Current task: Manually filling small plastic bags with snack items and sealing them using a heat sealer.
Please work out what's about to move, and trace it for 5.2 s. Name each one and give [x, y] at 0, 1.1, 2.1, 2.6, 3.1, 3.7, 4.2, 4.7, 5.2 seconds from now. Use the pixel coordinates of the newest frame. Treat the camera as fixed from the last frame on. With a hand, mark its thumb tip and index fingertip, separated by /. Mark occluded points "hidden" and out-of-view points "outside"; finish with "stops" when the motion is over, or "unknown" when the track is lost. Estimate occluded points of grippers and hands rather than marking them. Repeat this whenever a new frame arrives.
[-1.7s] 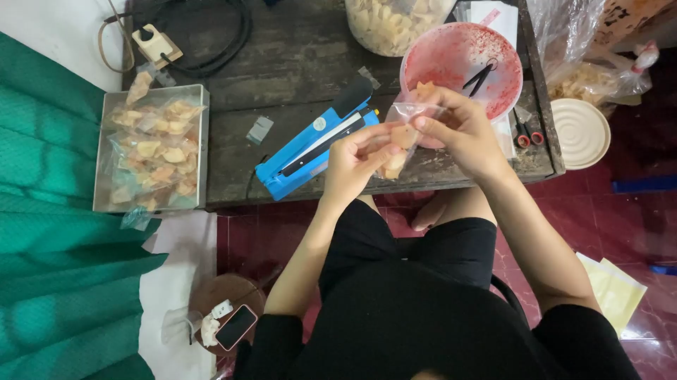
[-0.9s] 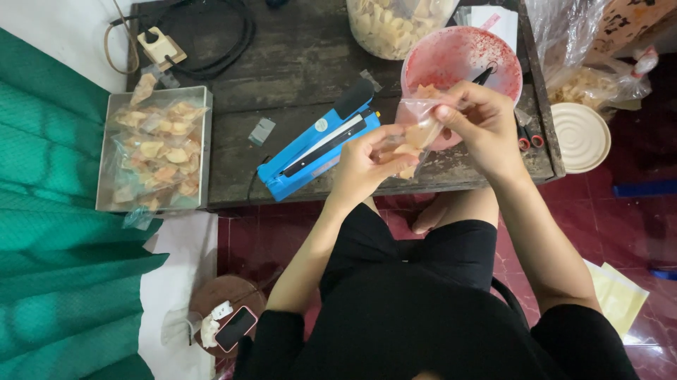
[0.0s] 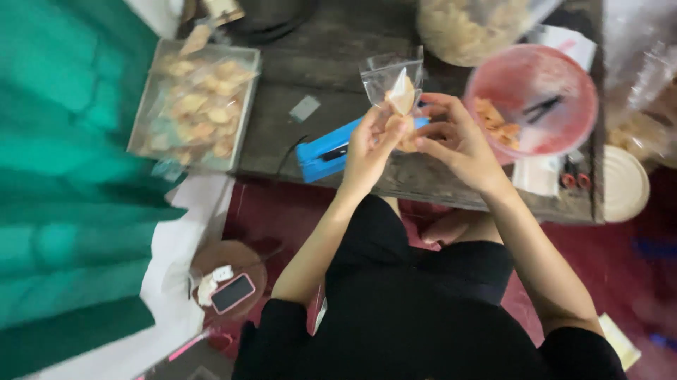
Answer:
small clear bag of chips: [396, 100] [161, 89] hidden hidden hidden hidden hidden hidden hidden
small clear plastic bag: hidden hidden hidden hidden hidden hidden [580, 165] outside outside
left hand: [405, 123]/[397, 102] [167, 95]/[121, 82] [415, 111]/[398, 51] [543, 200]/[566, 161] [562, 176]/[581, 156] [557, 172]/[571, 150] [568, 175]/[592, 154] outside outside
right hand: [418, 142]/[425, 98] [190, 107]/[198, 86] [453, 138]/[453, 93] [636, 111]/[608, 84] [588, 163]/[606, 141] [577, 159]/[584, 143] [569, 174]/[588, 159] outside outside

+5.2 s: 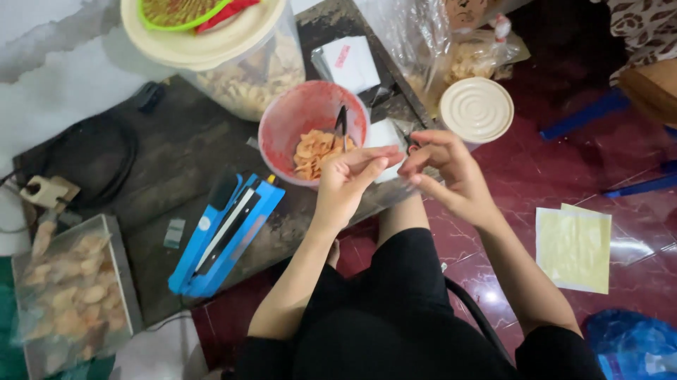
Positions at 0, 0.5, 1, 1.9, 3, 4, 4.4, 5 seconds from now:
small clear plastic bag: [396, 177] [351, 231] [309, 263] [256, 271] [291, 252] [264, 227] [254, 232] [273, 226]
left hand: [391, 161]/[397, 148] [350, 225]/[349, 213] [316, 253]/[316, 239] [273, 255]/[267, 236] [324, 272]/[268, 211] [282, 246]/[268, 218] [286, 224]/[278, 233] [300, 200]/[293, 200]
right hand: [413, 180]/[416, 132] [366, 227]/[365, 203] [321, 271]/[321, 256] [297, 235]/[233, 272] [351, 232]/[261, 254] [271, 255]/[299, 225] [261, 269]/[269, 238] [260, 254]/[277, 237]

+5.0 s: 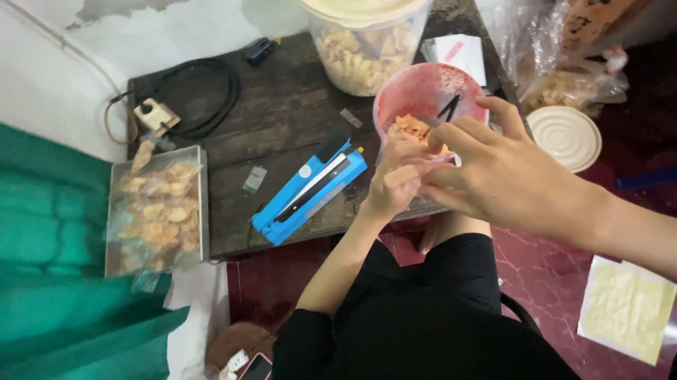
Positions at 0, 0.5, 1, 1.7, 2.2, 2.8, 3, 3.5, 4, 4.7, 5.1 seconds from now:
small clear plastic bag: [423, 174] [433, 124] [425, 89] [409, 85] [404, 90] [415, 110] [422, 115] [422, 120] [430, 116] [435, 91] [430, 88]
metal tongs with black handles: [449, 110] [450, 95] hidden hidden [413, 120] [481, 53] [502, 46] [488, 77] [488, 76] [492, 67] [488, 61]
orange snack chip: hidden hidden hidden hidden hidden [428, 60] [439, 46] [423, 82] [431, 84] [440, 70] [433, 73]
left hand: [441, 161]/[443, 156] [454, 124]/[423, 121] [446, 88]/[418, 79] [431, 89]/[400, 78] [428, 95]/[395, 80] [436, 113]/[408, 90] [442, 118]/[417, 94] [447, 128]/[418, 90] [457, 130]/[434, 90] [456, 109]/[441, 68] [453, 104]/[440, 66]
right hand: [423, 191]/[436, 182] [463, 88]/[466, 82] [437, 119]/[440, 128] [422, 117]/[423, 122] [428, 112]/[428, 117] [489, 58]/[486, 42] [517, 64]/[509, 38] [499, 94]/[482, 67] [500, 92]/[485, 67] [499, 79]/[489, 58] [504, 67]/[494, 49]

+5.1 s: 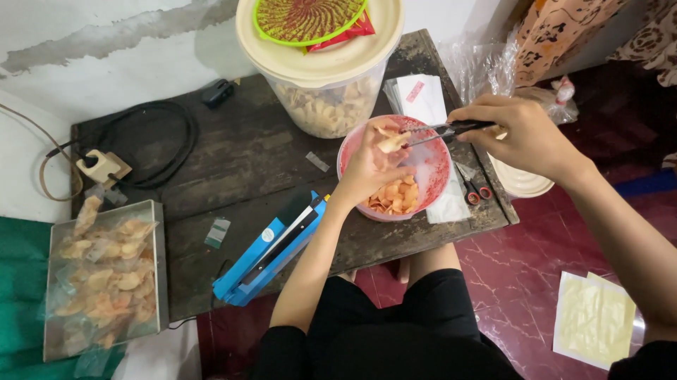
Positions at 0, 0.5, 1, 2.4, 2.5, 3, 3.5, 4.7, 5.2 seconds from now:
small clear plastic bag: [389, 153] [396, 160] [394, 158] [384, 181] [385, 186] [393, 195] [379, 169] [359, 143] [368, 173]
metal tongs with black handles: [444, 130] [436, 135] [429, 142] [394, 175] [399, 177] [406, 190] [463, 124] hidden [415, 131]
orange snack chip: [391, 140] [400, 146] [395, 158] [382, 179] [383, 183] [388, 204] [372, 176] [355, 148] hidden
left hand: [414, 169]/[397, 131] [417, 174]/[405, 135] [415, 172]/[406, 136] [412, 200]/[394, 150] [409, 201]/[405, 162] [412, 209]/[409, 175] [392, 172]/[389, 155] [379, 143]/[370, 127] [391, 184]/[384, 167]
right hand: [460, 138]/[449, 119] [486, 110]/[456, 119] [472, 129]/[438, 124] [443, 142]/[429, 160] [435, 140]/[419, 156] [461, 151]/[452, 175] [511, 132]/[490, 111] [390, 168]/[390, 161] [424, 135]/[422, 120]

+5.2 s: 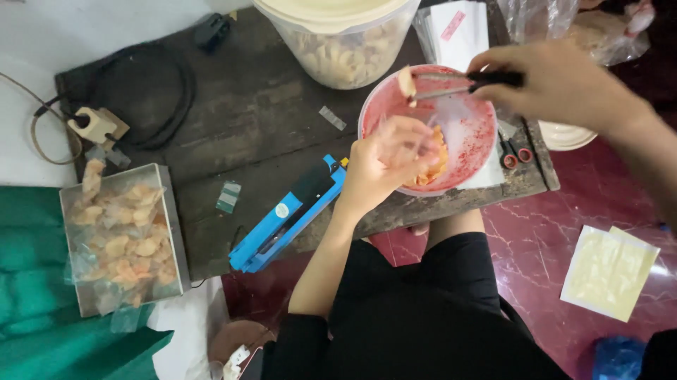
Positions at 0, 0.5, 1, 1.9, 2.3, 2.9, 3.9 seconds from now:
small clear plastic bag: [407, 146] [433, 239] [443, 277] [449, 301] [446, 255] [441, 257] [452, 269]
metal tongs with black handles: [463, 83] [512, 152] [532, 212] [572, 236] [602, 249] [484, 282] [484, 269]
orange snack chip: [407, 84] [448, 165] [459, 238] [450, 295] [447, 250] hidden hidden
left hand: [436, 161]/[428, 139] [461, 273]/[469, 243] [463, 318]/[479, 279] [471, 341]/[494, 302] [479, 288]/[483, 251] [473, 288]/[471, 227] [482, 299]/[494, 227]
right hand: [477, 90]/[473, 69] [540, 173]/[515, 124] [562, 228]/[528, 186] [638, 237]/[579, 211] [675, 255]/[644, 227] [590, 262]/[570, 292] [563, 258]/[528, 257]

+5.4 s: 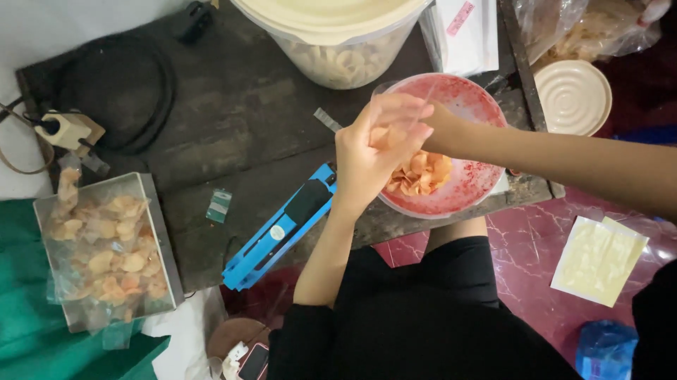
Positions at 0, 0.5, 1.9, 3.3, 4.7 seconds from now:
small clear plastic bag: [396, 121] [388, 147] [429, 313] [399, 262] [389, 205]
metal tongs with black handles: hidden hidden outside [523, 187] [445, 196]
left hand: [434, 128]/[423, 102] [430, 150]/[418, 124] [470, 346]/[471, 289] [425, 258]/[423, 236] [408, 196]/[412, 181]
right hand: [439, 102]/[432, 103] [433, 122]/[430, 122] outside [617, 183]/[559, 151] [446, 169]/[428, 168]

